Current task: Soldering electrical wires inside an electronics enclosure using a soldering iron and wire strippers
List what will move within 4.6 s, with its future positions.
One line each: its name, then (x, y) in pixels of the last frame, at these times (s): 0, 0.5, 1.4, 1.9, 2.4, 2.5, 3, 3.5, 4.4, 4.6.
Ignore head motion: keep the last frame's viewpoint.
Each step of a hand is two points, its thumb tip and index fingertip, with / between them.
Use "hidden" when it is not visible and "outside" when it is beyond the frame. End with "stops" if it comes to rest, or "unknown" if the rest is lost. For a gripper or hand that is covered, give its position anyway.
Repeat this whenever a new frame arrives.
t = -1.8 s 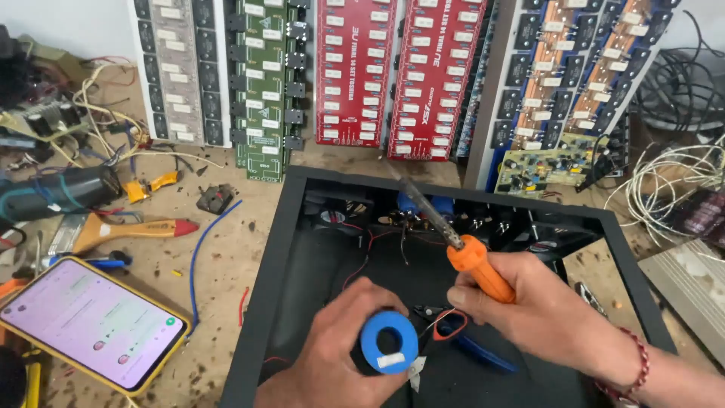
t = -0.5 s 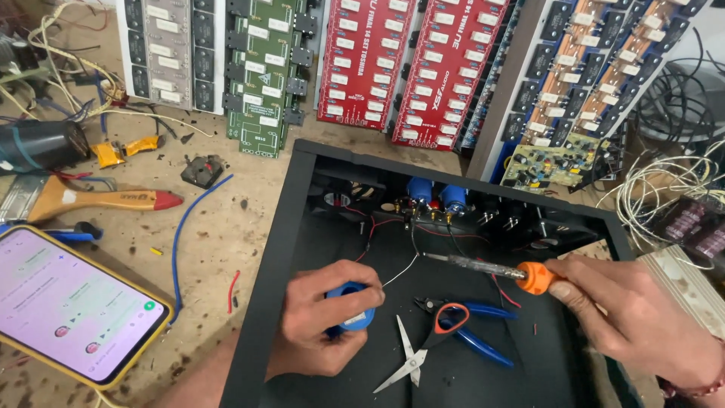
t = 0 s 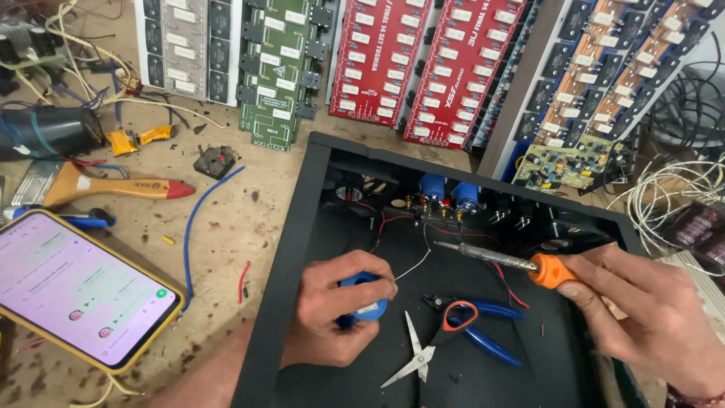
blue solder spool: (361, 299) (363, 297) (364, 296) (365, 293) (367, 294) (366, 294) (367, 292) (367, 290) stops
left hand: (374, 307)/(394, 295) (378, 307)/(395, 292) (373, 303)/(394, 290) (371, 298)/(395, 287) (371, 298)/(395, 288) (370, 297)/(396, 289) (371, 298)/(396, 288) (371, 295)/(396, 285) (375, 295)/(401, 284) (374, 294)/(401, 281)

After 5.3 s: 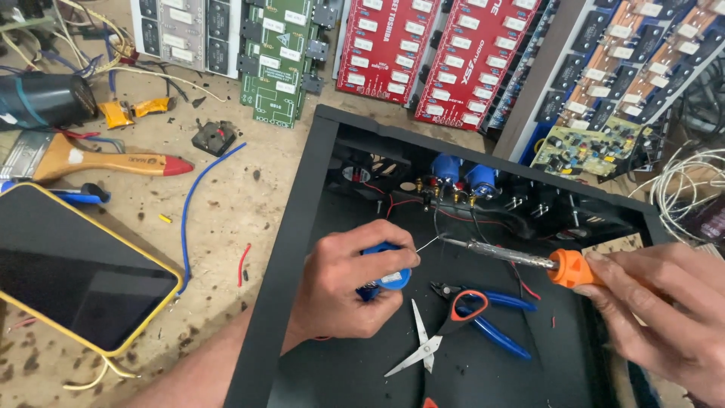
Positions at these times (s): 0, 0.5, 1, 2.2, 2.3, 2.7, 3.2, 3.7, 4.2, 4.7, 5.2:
orange-handled soldering iron: (562, 266) (563, 267) (563, 267) (562, 268) (562, 268) (562, 268) (592, 249) (605, 236) (602, 240) stops
blue solder spool: (384, 270) (384, 270) (387, 268) (389, 266) (391, 266) (395, 262) (380, 278) (355, 305) stops
short black wire: (435, 222) (435, 222) (435, 222) (435, 222) (435, 222) (435, 222) (435, 222) (435, 222) (435, 222) (431, 218) (437, 207)
left hand: (390, 277)/(417, 264) (385, 276)/(416, 265) (394, 273)/(422, 265) (396, 268)/(425, 260) (397, 268)/(427, 259) (400, 265)/(430, 258) (390, 281)/(415, 272) (377, 293)/(395, 275) (427, 214)/(431, 216) (426, 228)/(429, 222) (435, 227)/(436, 228)
right hand: (589, 304)/(590, 262) (590, 297)/(592, 259) (587, 293)/(592, 258) (588, 295)/(595, 262) (586, 296)/(596, 260) (586, 296)/(593, 258) (616, 272)/(630, 245) (623, 271)/(645, 233) (622, 274)/(645, 234) (612, 280)/(637, 237) (618, 268)/(640, 237)

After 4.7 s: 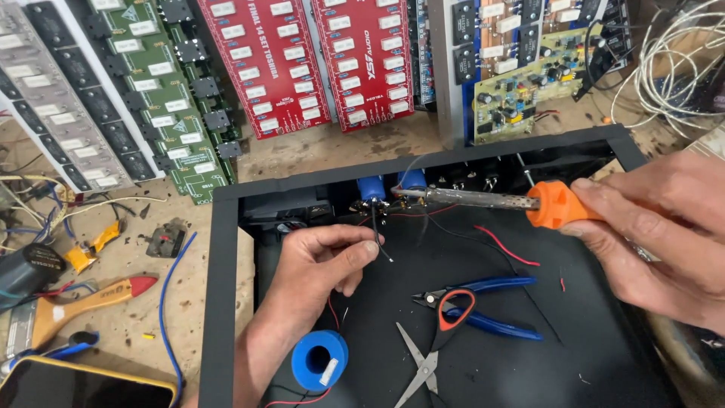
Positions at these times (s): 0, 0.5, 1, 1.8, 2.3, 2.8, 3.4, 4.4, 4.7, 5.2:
orange-handled soldering iron: (542, 204) (542, 206) (541, 204) (545, 205) (537, 230) (524, 228) (529, 227) (531, 222) (531, 225) (510, 222)
short black wire: (376, 235) (375, 223) (374, 216) (373, 216) (369, 214) (372, 214) (383, 211) (377, 212) stops
left hand: (373, 248)/(379, 237) (381, 243)/(383, 243) (378, 230)/(378, 232) (378, 234)/(377, 230) (363, 223)/(365, 223) (371, 221)/(373, 223) (375, 216)/(372, 202) (367, 224)/(376, 220) (373, 221)/(365, 215) (372, 223)/(364, 219)
right hand: (570, 239)/(576, 185) (569, 226)/(576, 186) (566, 229)/(578, 186) (569, 230)/(578, 188) (566, 252)/(567, 208) (540, 240)/(553, 216) (550, 243)/(562, 211) (554, 247)/(564, 211) (552, 247)/(560, 214) (532, 242)/(539, 209)

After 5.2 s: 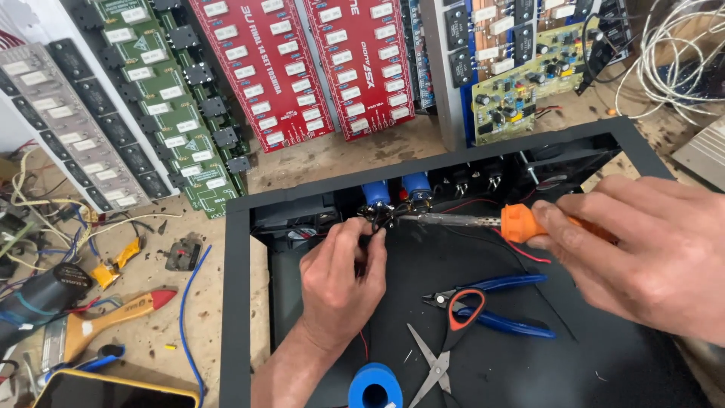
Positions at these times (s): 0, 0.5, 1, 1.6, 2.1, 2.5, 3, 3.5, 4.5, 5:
orange-handled soldering iron: (512, 223) (501, 219) (497, 218) (498, 216) (496, 218) (493, 221) (496, 224) (500, 220) (559, 219) (632, 159)
right hand: (536, 242)/(540, 209) (525, 235)/(528, 203) (523, 233)/(524, 203) (528, 230)/(532, 207) (525, 236)/(530, 209) (516, 232)/(529, 212) (524, 232)/(538, 224) (524, 229)/(534, 218) (584, 249)/(592, 211) (646, 199)/(666, 166)

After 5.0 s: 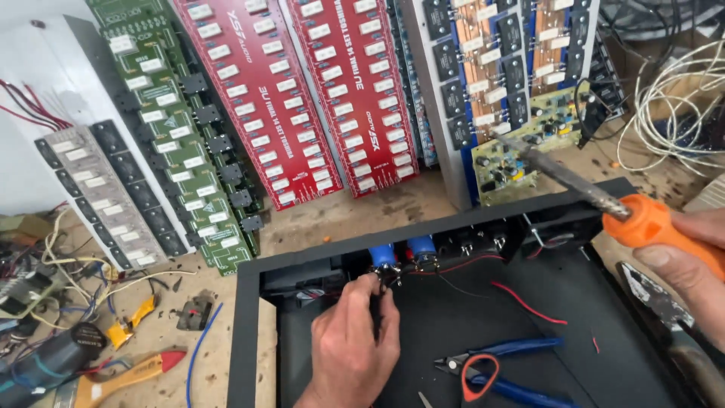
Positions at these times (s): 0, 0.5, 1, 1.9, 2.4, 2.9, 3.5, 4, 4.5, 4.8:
orange-handled soldering iron: (630, 218) (627, 218) outside hidden hidden outside stops
left hand: (383, 291)/(375, 280) (383, 288)/(374, 281) (380, 292)/(373, 282) (380, 288)/(375, 284) (381, 287)/(382, 284) (373, 293)/(379, 293) (369, 294)/(377, 296) (368, 293)/(380, 297) (375, 298)/(378, 290) (368, 285)/(378, 287)
right hand: (654, 253)/(671, 218) (649, 256)/(671, 220) outside unknown

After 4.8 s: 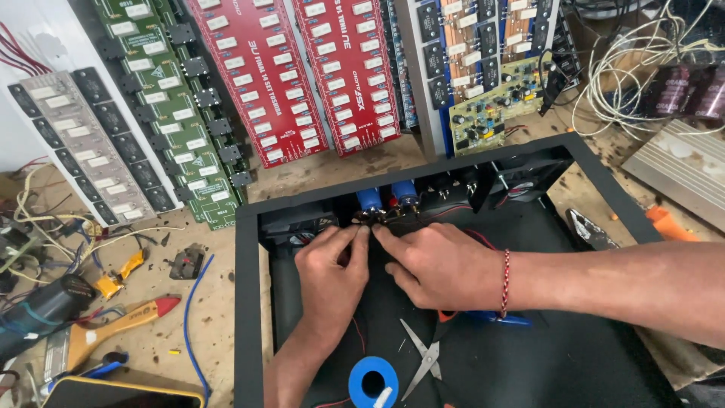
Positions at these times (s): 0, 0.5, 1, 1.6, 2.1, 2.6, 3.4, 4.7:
long black wire: hidden hidden (437, 234) (439, 244) (434, 265) (429, 236) (437, 221) (437, 198)
left hand: (361, 229)/(371, 231) (367, 228)/(371, 233) (367, 224)/(362, 236) (376, 228)/(364, 220) (372, 224)/(361, 224) (377, 226)/(360, 223) (370, 219)/(357, 219) (374, 241)/(382, 219)
right hand: (391, 262)/(376, 233) (409, 272)/(379, 231) (427, 283)/(429, 277) (454, 276)/(463, 272) (451, 298)/(460, 294) (437, 254)/(450, 254) (444, 237)/(450, 231) (450, 203)/(467, 209)

